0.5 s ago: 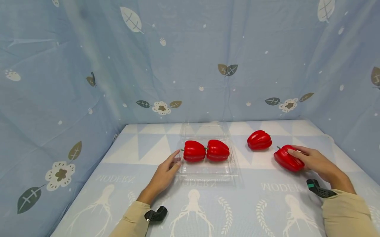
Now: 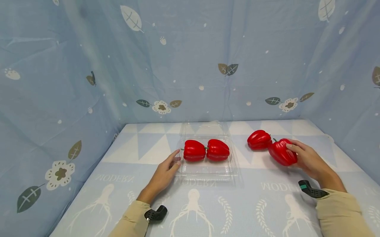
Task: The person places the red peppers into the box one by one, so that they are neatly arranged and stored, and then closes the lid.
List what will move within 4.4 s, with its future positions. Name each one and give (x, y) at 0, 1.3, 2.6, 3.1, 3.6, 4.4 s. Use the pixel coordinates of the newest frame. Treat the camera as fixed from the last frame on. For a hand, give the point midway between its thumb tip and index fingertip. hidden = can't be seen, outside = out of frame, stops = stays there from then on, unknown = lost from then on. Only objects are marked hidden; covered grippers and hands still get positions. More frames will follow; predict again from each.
red bell pepper: (283, 152) (266, 146) (242, 143) (232, 142) (223, 145) (213, 148)
right hand: (285, 142) (266, 136) (243, 132) (235, 134) (225, 136) (211, 141)

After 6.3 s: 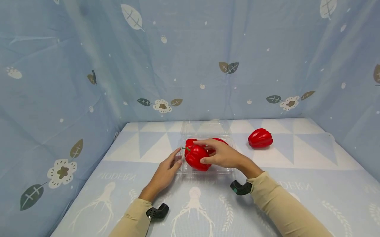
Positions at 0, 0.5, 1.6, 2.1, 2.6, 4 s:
right hand: (195, 152) (193, 156) (192, 158) (191, 160) (191, 162) (189, 163)

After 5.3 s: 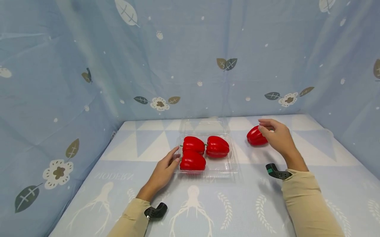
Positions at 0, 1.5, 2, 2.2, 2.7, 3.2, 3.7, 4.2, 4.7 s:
red bell pepper: (258, 136) (259, 136) (258, 136) (257, 136) (254, 136) (252, 136) (246, 137) (244, 137) (241, 138)
right hand: (258, 123) (263, 134) (263, 134) (262, 133) (258, 131) (255, 129) (246, 131) (243, 131) (242, 129)

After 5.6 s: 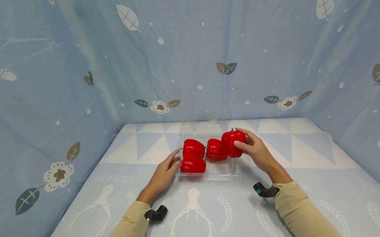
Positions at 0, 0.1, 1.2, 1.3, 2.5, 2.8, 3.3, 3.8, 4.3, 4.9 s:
red bell pepper: (233, 144) (233, 144) (229, 149) (229, 149) (220, 156) (219, 159) (218, 161) stops
right hand: (233, 136) (233, 136) (225, 144) (224, 145) (216, 154) (216, 157) (215, 160) stops

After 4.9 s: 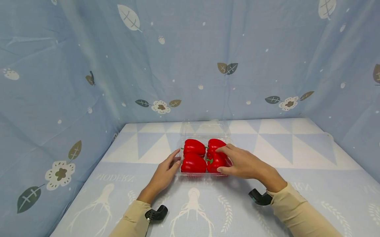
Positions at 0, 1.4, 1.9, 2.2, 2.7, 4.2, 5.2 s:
clear plastic hinged box lid: (205, 128) (205, 128) (205, 128) (205, 128) (205, 128) (205, 128) (206, 115)
right hand: (215, 161) (216, 158) (222, 152) (227, 144) (235, 136) (228, 133) (228, 125)

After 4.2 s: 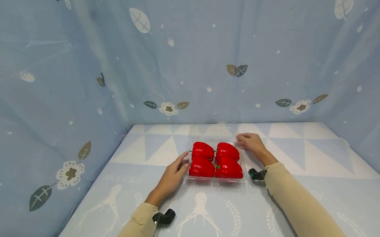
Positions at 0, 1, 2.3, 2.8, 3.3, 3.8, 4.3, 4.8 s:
clear plastic hinged box lid: (214, 130) (215, 117) (216, 128) (218, 129) (218, 139) (217, 147) (216, 153) (216, 155)
right hand: (236, 136) (237, 128) (243, 123) (247, 125) (242, 137) (239, 151) (238, 160) (239, 161)

